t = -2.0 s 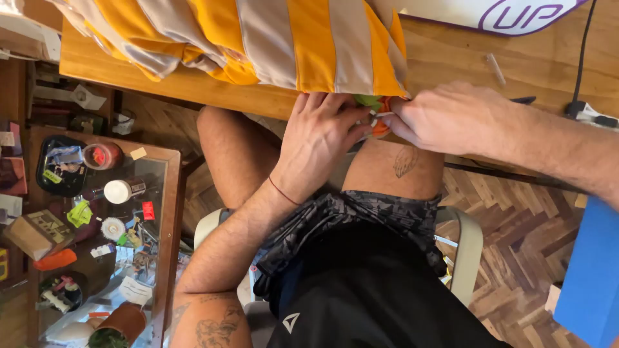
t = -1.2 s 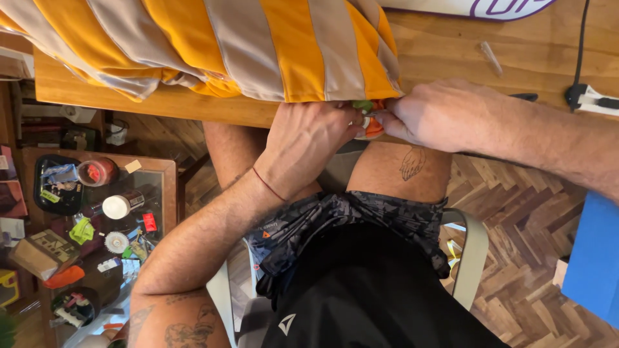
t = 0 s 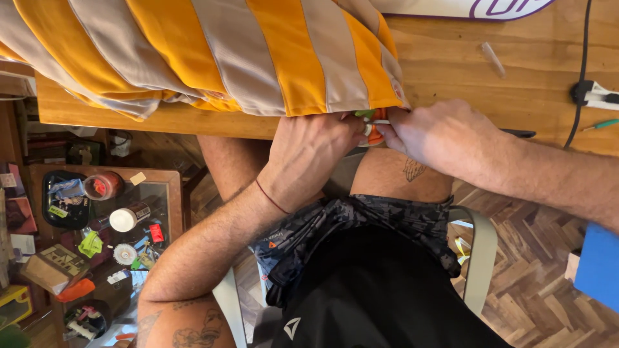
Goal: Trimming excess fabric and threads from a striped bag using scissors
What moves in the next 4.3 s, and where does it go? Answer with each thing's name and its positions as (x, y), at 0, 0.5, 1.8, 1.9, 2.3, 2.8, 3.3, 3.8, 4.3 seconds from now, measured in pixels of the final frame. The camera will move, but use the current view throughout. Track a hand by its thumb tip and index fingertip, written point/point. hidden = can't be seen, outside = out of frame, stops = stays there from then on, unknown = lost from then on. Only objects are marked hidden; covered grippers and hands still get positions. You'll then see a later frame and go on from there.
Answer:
black-handled scissors: (515, 133) (514, 134) (517, 130) (516, 134) (519, 116) (518, 117) (516, 104) (512, 94) (513, 99)
left hand: (359, 135)/(353, 132) (367, 137)/(346, 139) (359, 137)/(356, 130) (362, 136)/(358, 128) (366, 135)/(356, 124) (364, 136)/(353, 128) (369, 141)/(358, 125) (366, 140)/(361, 113) (364, 141)/(353, 116)
right hand: (381, 129)/(405, 137) (384, 135)/(406, 127) (381, 138)/(407, 147) (377, 138)/(402, 148) (377, 125)/(404, 137) (378, 127)/(405, 137) (367, 130)/(404, 136) (373, 128)/(397, 132) (364, 126)/(397, 135)

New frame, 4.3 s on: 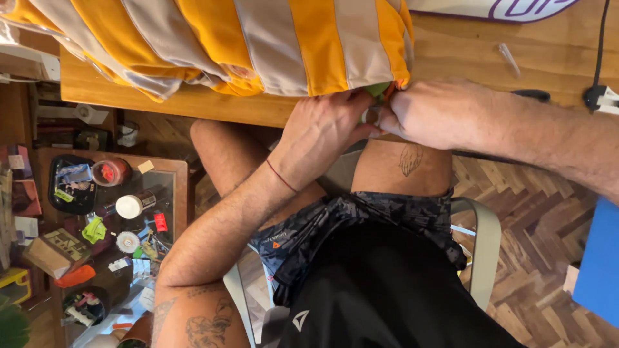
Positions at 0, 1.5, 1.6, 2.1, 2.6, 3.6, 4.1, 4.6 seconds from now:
orange and beige striped bag: (251, 48) (254, 54) (254, 59) (254, 63) (254, 53) (249, 55) (256, 52) (252, 49)
black-handled scissors: (526, 96) (512, 79) (511, 80) (506, 77) (505, 68) (497, 65) (510, 58) (506, 54)
left hand: (375, 134)/(366, 109) (375, 122)/(354, 126) (372, 121)/(353, 127) (372, 121)/(352, 127) (368, 119)/(357, 119) (365, 119)/(350, 125) (367, 120)/(362, 118) (366, 120)/(355, 123)
right hand: (376, 119)/(408, 130) (392, 109)/(407, 98) (392, 109)/(405, 98) (409, 100)/(408, 103) (386, 106)/(402, 96) (392, 102)/(396, 99) (386, 111)/(402, 96) (392, 101)/(404, 102)

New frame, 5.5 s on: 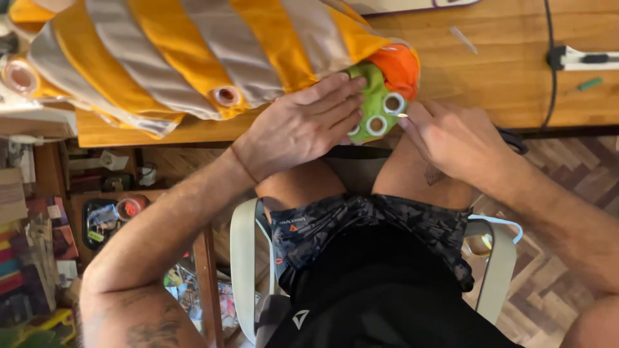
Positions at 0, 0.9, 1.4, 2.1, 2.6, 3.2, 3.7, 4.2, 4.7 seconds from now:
orange and beige striped bag: (213, 60) (222, 59) (224, 59) (226, 52) (221, 51) (218, 68) (216, 68) (202, 63) (199, 67)
black-handled scissors: (509, 141) (518, 124) (522, 129) (530, 114) (533, 122) (518, 147) (507, 169) (498, 188) (496, 172)
left hand: (355, 123)/(360, 106) (395, 111)/(393, 103) (395, 111)/(392, 102) (390, 113)/(396, 99) (391, 112)/(401, 96) (400, 118)/(408, 94) (398, 117)/(406, 94) (394, 114)/(412, 89) (393, 112)/(409, 89)
right hand: (404, 123)/(419, 120) (410, 123)/(424, 116) (412, 125)/(424, 119) (415, 118)/(430, 114) (411, 122)/(428, 122) (404, 123)/(422, 124) (402, 123)/(419, 126) (406, 128)/(419, 128) (408, 124)/(416, 123)

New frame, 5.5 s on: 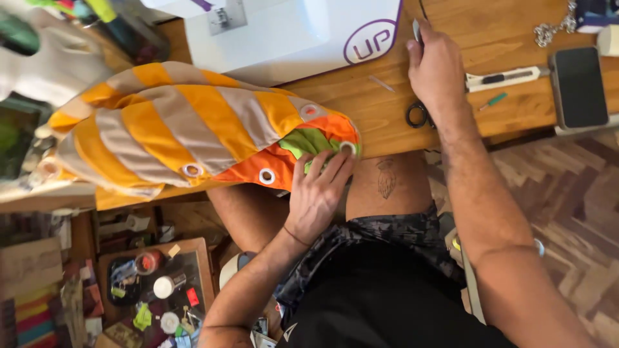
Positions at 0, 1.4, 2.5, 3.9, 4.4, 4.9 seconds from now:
orange and beige striped bag: (198, 130) (147, 161) (150, 176) (180, 174) (313, 271) (407, 340)
black-handled scissors: (419, 92) (424, 107) stops
left hand: (345, 169)/(352, 153) (265, 142)/(242, 112) (273, 200)/(282, 200) outside/(23, 213) unknown
right hand: (413, 41)/(418, 19) (286, 111)/(290, 103) (299, 181)/(303, 167) outside unknown

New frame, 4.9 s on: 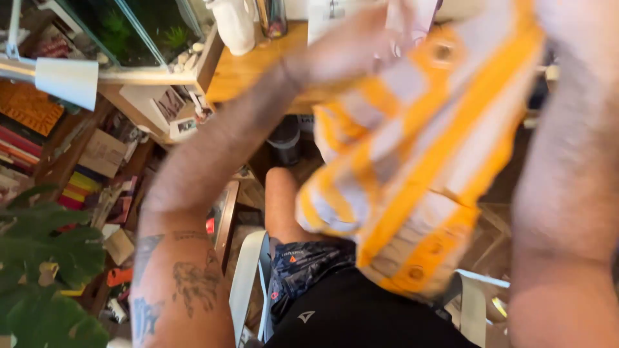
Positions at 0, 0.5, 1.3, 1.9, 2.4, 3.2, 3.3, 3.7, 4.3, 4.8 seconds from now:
orange and beige striped bag: (426, 159) (462, 237) (437, 226) (445, 148) (375, 185) (377, 214) (380, 215) (378, 216) (366, 186) (353, 169)
green-handled seam ripper: (494, 90) (494, 90) (494, 90) (494, 90) (494, 90) (494, 90) (494, 90) (494, 90) (479, 93) (463, 95)
left hand: (396, 81)/(417, 66) (384, 168)/(358, 166) (419, 173)/(421, 170) (459, 17)/(407, 41) (388, 122)/(353, 129) (370, 179)/(347, 188) (375, 181)/(363, 192) (367, 200)/(363, 208) (335, 167)/(338, 178) (338, 151)/(341, 167)
right hand: (526, 16)/(529, 20) outside (501, 94)/(494, 145) (550, 42)/(552, 47) (442, 121)/(437, 121) (428, 154)/(423, 162) (428, 153)/(436, 171) (420, 151)/(415, 147) (490, 95)/(490, 92) (450, 95)/(455, 92)

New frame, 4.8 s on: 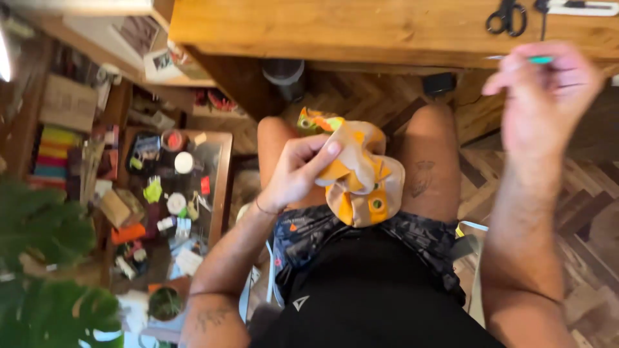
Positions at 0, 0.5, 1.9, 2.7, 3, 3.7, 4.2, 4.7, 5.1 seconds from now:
orange and beige striped bag: (356, 172) (339, 214) (330, 206) (329, 205) (325, 208) (323, 205) (329, 194) (327, 190) (326, 189)
green-handled seam ripper: (532, 60) (360, 167) (343, 202) (337, 189) (338, 186) (338, 186) (353, 190) (353, 198) (353, 203)
left hand: (337, 148)/(341, 166) (323, 177)/(330, 194) (319, 186)/(327, 191) (318, 182)/(328, 185) (325, 206)/(327, 194) (332, 213)/(329, 194) (339, 216)/(341, 191) (344, 221)/(348, 196) (340, 219)/(343, 205)
right hand: (512, 61)/(520, 55) (378, 148)/(359, 157) (343, 198)/(335, 193) (343, 181)/(336, 180) (342, 178)/(341, 177) (343, 177)/(338, 175) (359, 183)/(355, 177) (366, 191)/(358, 189) (364, 198)/(354, 190)

